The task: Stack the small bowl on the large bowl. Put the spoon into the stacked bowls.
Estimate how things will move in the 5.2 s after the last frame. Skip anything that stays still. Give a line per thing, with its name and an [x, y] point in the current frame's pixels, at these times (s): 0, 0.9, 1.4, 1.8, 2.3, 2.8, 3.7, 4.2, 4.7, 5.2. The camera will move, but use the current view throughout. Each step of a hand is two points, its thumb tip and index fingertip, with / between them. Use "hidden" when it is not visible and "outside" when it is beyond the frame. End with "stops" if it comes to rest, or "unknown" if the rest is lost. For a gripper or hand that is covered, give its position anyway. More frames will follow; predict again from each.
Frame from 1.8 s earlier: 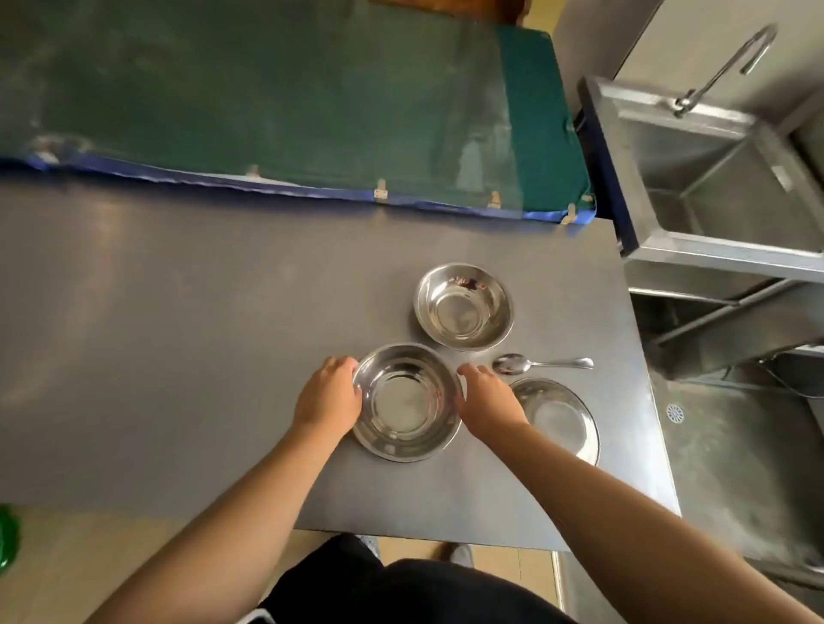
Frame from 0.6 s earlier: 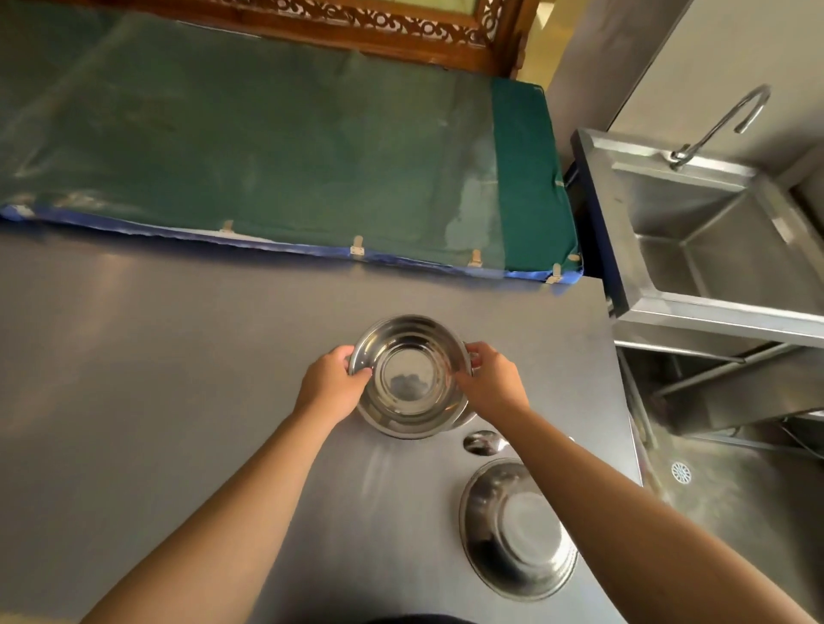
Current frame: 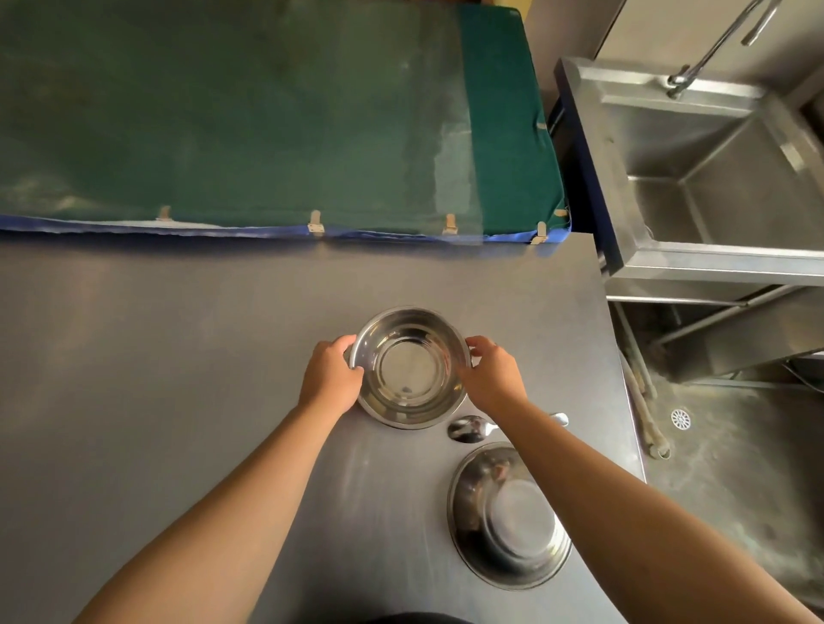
steel bowl: [409, 367] [381, 466] [392, 480] [392, 480] [392, 480] [392, 480] [392, 480] hidden hidden hidden
steel bowl: [411, 423] [374, 554] hidden hidden hidden hidden hidden hidden hidden hidden
steel bowl: [510, 515] [510, 515] [510, 515] [517, 519] [544, 507] [494, 417] [384, 456] [383, 455] [388, 444] [394, 441]
steel spoon: [492, 426] [492, 426] [492, 426] [492, 426] [492, 426] [492, 426] [492, 426] [492, 426] [492, 426] [500, 444]
left hand: [353, 367]/[357, 339] [334, 448]/[329, 417] [494, 506]/[483, 468] [525, 523]/[485, 469] [554, 486]/[505, 459] [429, 388]/[438, 382] [329, 458]/[320, 428] [327, 464]/[322, 426] [325, 451]/[325, 422] [338, 445]/[339, 419]
right hand: [456, 352]/[463, 342] [433, 452]/[440, 432] [536, 481]/[545, 461] [583, 524]/[579, 510] [611, 508]/[600, 509] [565, 473]/[557, 462] [436, 495]/[432, 462] [440, 481]/[435, 453] [504, 435]/[493, 409] [517, 442]/[508, 438]

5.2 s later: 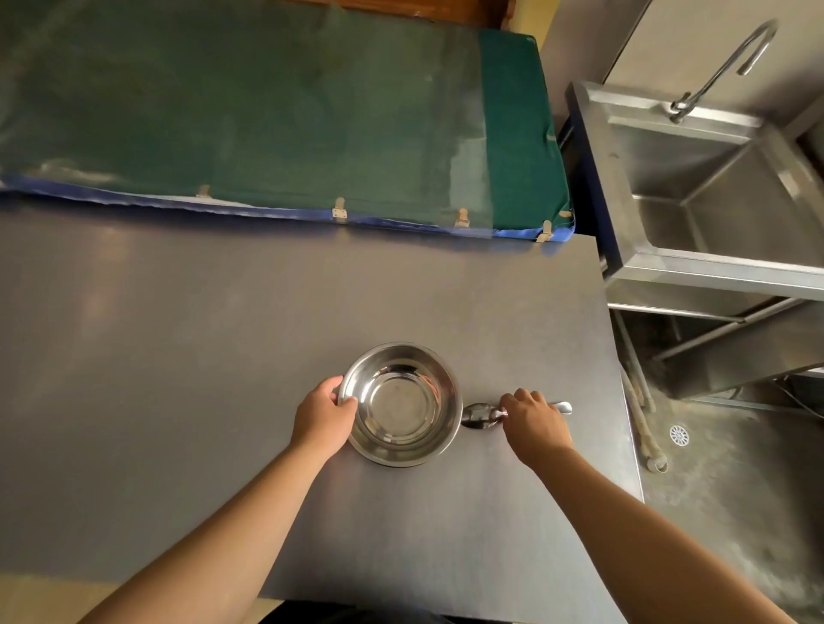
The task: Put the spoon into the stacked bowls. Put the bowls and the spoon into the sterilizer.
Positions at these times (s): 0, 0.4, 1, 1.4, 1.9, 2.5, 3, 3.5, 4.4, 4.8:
steel bowl: [400, 404] [398, 404] [393, 406] [391, 406] [394, 405] [397, 406] [402, 412] [610, 475] hidden hidden
steel spoon: [500, 414] [510, 394] [396, 389] [391, 407] [409, 422] [413, 423] [415, 436] [640, 529] hidden hidden
left hand: [349, 401]/[351, 380] [351, 403]/[354, 381] [345, 411]/[345, 386] [340, 416]/[348, 390] [347, 396]/[338, 372] [338, 402]/[356, 380] [352, 392]/[355, 365] [526, 402]/[537, 381] unknown
right hand: [516, 415]/[507, 412] [519, 408]/[522, 407] [416, 402]/[419, 398] [403, 406]/[411, 406] [430, 392]/[428, 386] [463, 417]/[459, 397] [465, 442]/[473, 422] [685, 533]/[687, 506] unknown

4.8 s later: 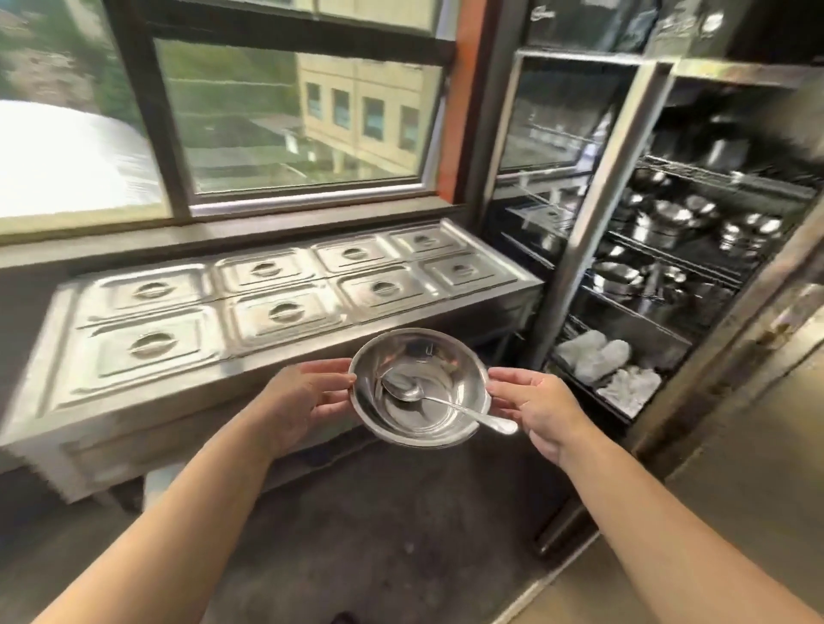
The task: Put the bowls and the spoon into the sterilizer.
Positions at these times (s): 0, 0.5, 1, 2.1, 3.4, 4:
steel bowl: [420, 387] [503, 298] [570, 252] [726, 222] [746, 252] [745, 252]
steel spoon: [445, 403] [519, 316] [581, 266] [735, 232] [752, 264] [758, 259]
left hand: [353, 388]/[362, 371] [459, 283]/[465, 277] [534, 241]/[542, 239] [699, 211]/[702, 214] [723, 239]/[729, 243] [694, 259]/[702, 248]
right hand: [485, 389]/[487, 378] [554, 317]/[559, 312] [609, 267]/[615, 264] [770, 230]/[774, 232] [781, 265]/[778, 267] [767, 257]/[766, 266]

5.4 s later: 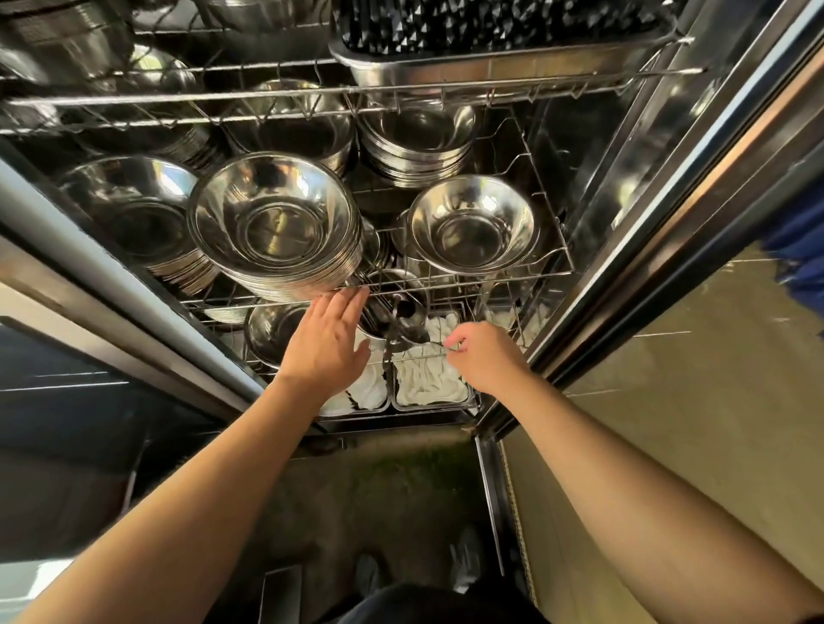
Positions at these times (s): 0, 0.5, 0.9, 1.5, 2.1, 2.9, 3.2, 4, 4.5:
steel bowl: [471, 225] [471, 225] [471, 225] [471, 225] [471, 218] [455, 226] [440, 229] [432, 231] [432, 233]
steel spoon: [431, 342] [409, 323] [395, 325] hidden hidden hidden hidden hidden hidden
left hand: [370, 338]/[362, 283] [367, 338]/[361, 285] [365, 338]/[361, 285] [377, 332]/[363, 281] [454, 269]/[430, 211] [459, 277]/[419, 214] [441, 280]/[402, 225] [421, 289]/[411, 273] [405, 279]/[401, 274]
right hand: [454, 348]/[445, 345] [431, 329]/[432, 325] [413, 329]/[417, 334] [412, 335]/[415, 333] [479, 258]/[506, 206] [464, 282]/[509, 205] [447, 286]/[492, 213] [495, 233]/[490, 236] [493, 238]/[488, 242]

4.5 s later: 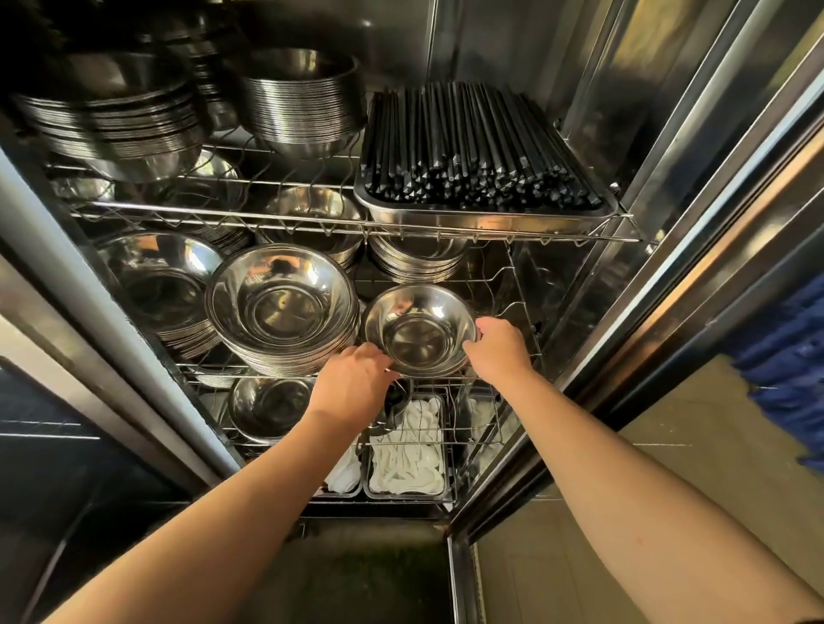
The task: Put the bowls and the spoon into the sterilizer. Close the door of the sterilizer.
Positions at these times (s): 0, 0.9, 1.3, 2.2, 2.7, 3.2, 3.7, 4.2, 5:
glass sterilizer door with steel frame: [708, 418] [708, 418] hidden hidden hidden outside [169, 449] [271, 347] [266, 277]
left hand: [390, 370]/[387, 364] [530, 618]/[520, 561] unknown
right hand: [473, 342]/[469, 344] outside unknown

